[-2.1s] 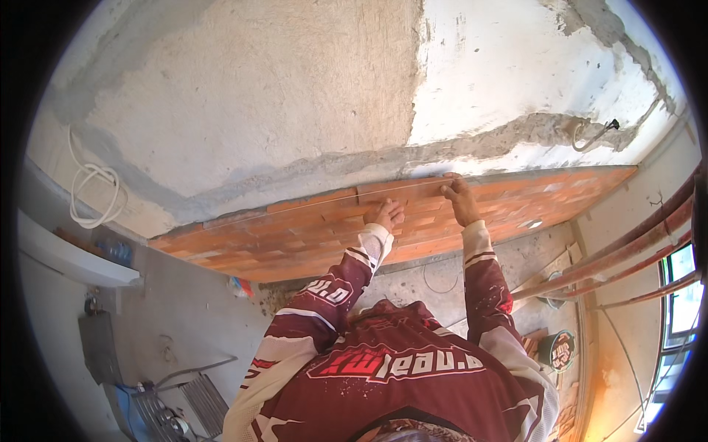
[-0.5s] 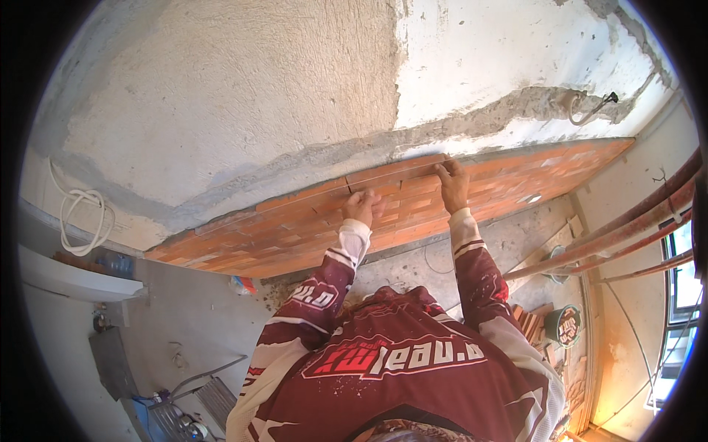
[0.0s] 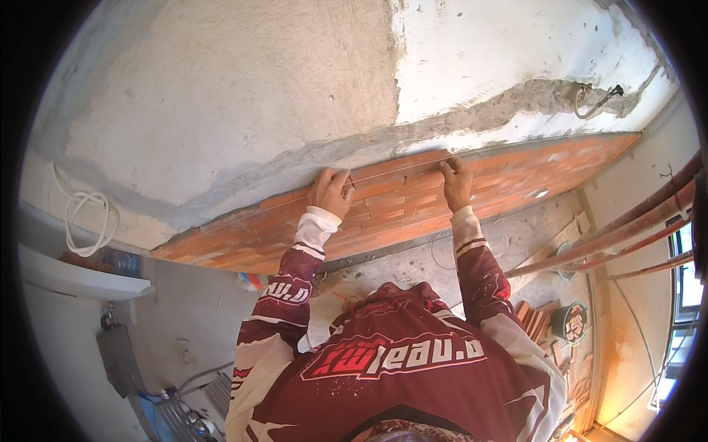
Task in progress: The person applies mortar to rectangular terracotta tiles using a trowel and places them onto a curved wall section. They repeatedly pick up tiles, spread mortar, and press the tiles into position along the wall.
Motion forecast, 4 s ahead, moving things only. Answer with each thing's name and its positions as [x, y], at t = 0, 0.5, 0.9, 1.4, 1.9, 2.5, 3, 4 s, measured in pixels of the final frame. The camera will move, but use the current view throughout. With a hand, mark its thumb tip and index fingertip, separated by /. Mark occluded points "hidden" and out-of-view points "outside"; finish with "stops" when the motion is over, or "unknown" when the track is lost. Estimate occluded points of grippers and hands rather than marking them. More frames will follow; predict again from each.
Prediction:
long terracotta tile: [398, 169] [400, 169] [397, 170] [398, 171] [398, 170] [399, 170] [398, 169] [416, 194]
left hand: [347, 188]/[348, 173] [351, 182]/[350, 175] [349, 187]/[349, 173] [346, 186]/[348, 174] [346, 187]/[349, 172] [347, 187]/[349, 173] [349, 186]/[349, 172] [363, 219]/[355, 202]
right hand: [442, 162]/[442, 161] [445, 161]/[443, 161] [444, 161]/[442, 162] [447, 164]/[446, 158] [442, 163]/[443, 160] [443, 160]/[444, 159] [443, 161]/[443, 159] [465, 184]/[455, 184]

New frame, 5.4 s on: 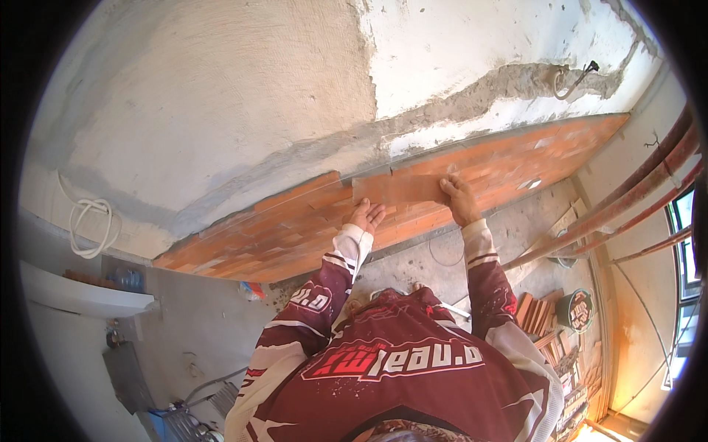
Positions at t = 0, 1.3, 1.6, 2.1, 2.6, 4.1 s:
long terracotta tile: [400, 190] [384, 166] [384, 165] [381, 166] stops
left hand: [366, 198]/[368, 199] [353, 182]/[357, 182] [352, 182]/[356, 184] [353, 192]/[349, 188] [331, 179]/[332, 169] [329, 181]/[330, 170]
right hand: [443, 180]/[437, 177] [427, 157]/[428, 143] [427, 155]/[428, 144] [426, 158]/[429, 150] [427, 162]/[429, 152] [420, 165]/[428, 151]

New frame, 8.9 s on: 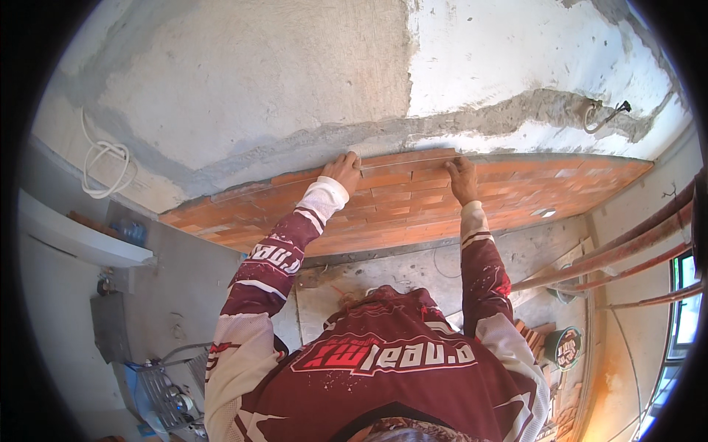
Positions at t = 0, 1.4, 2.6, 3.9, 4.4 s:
long terracotta tile: [407, 164] [360, 320] [314, 324] [314, 325] [316, 320]
wooden-handled trowel: hidden [365, 304] [390, 318] [378, 317] [387, 314]
left hand: [350, 173]/[353, 163] [322, 309]/[329, 325] [302, 326]/[298, 328] [303, 328]/[300, 330] [306, 321]/[303, 324]
right hand: [446, 164]/[449, 157] [400, 327]/[400, 321] [386, 333]/[389, 333] [378, 330]/[378, 333] [388, 326]/[390, 322]

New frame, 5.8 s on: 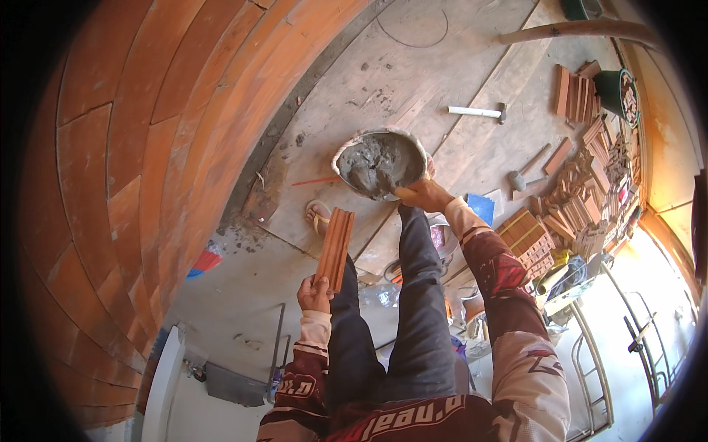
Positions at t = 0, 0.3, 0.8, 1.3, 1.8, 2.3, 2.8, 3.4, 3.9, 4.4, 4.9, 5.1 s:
long terracotta tile: [334, 251] [336, 230] [371, 185] [376, 183] [371, 197] [361, 205] [363, 207] [366, 225] [355, 216] [358, 223] [371, 236] [361, 214]
wooden-handled trowel: [389, 186] [402, 195] [404, 187] [404, 213] [407, 228] [407, 253] [399, 243] [405, 220] [416, 236] [397, 214] [406, 248] [398, 260]
left hand: [324, 275]/[323, 274] [330, 255]/[328, 254] [368, 223]/[358, 216] [367, 211]/[364, 208] [357, 220]/[355, 217] [347, 225]/[349, 223] [347, 233]/[352, 232] [345, 249]/[350, 248] [337, 243]/[342, 241] [338, 243]/[343, 235] [350, 249]/[355, 246] [343, 238]/[347, 233]
right hand: [406, 201]/[404, 195] [419, 214]/[418, 204] [408, 244]/[415, 217] [412, 277]/[412, 244] [423, 286]/[422, 260] [440, 306]/[436, 273] [410, 300]/[415, 271] [414, 268]/[417, 246] [433, 285]/[431, 264] [432, 242]/[415, 242] [439, 273]/[425, 279] [430, 282]/[417, 285]

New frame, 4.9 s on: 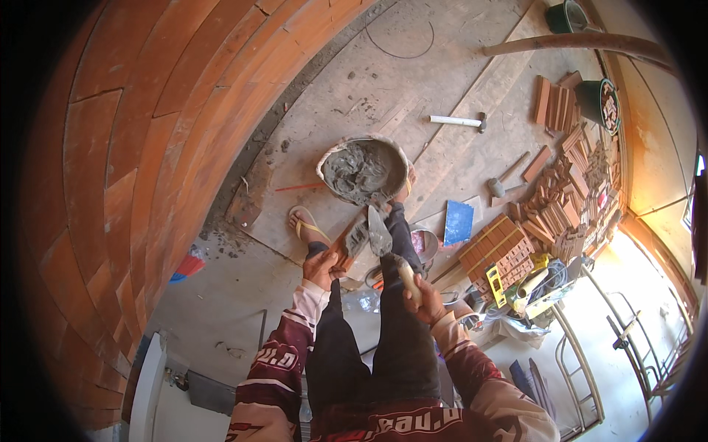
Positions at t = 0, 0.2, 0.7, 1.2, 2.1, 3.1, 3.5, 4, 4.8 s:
long terracotta tile: [352, 240] [342, 219] [316, 210] [326, 210] [305, 223] [304, 223] [336, 187] [331, 173] [331, 204]
wooden-handled trowel: [386, 252] [379, 263] [392, 200] [369, 218] [365, 197] [377, 198] [377, 216] [380, 238] [358, 222]
left hand: [332, 253]/[337, 250] [325, 242]/[329, 237] [305, 241]/[297, 229] [314, 242]/[305, 226] [292, 250]/[293, 242] [299, 240]/[301, 234] [325, 210]/[328, 206] [313, 198]/[318, 192] [316, 235]/[321, 224]
right hand: [419, 275]/[406, 281] [411, 284]/[398, 288] [395, 239]/[403, 218] [380, 258]/[382, 235] [372, 198]/[378, 204] [398, 215]/[391, 213] [379, 264]/[387, 244] [391, 277]/[397, 261] [350, 266]/[360, 248]

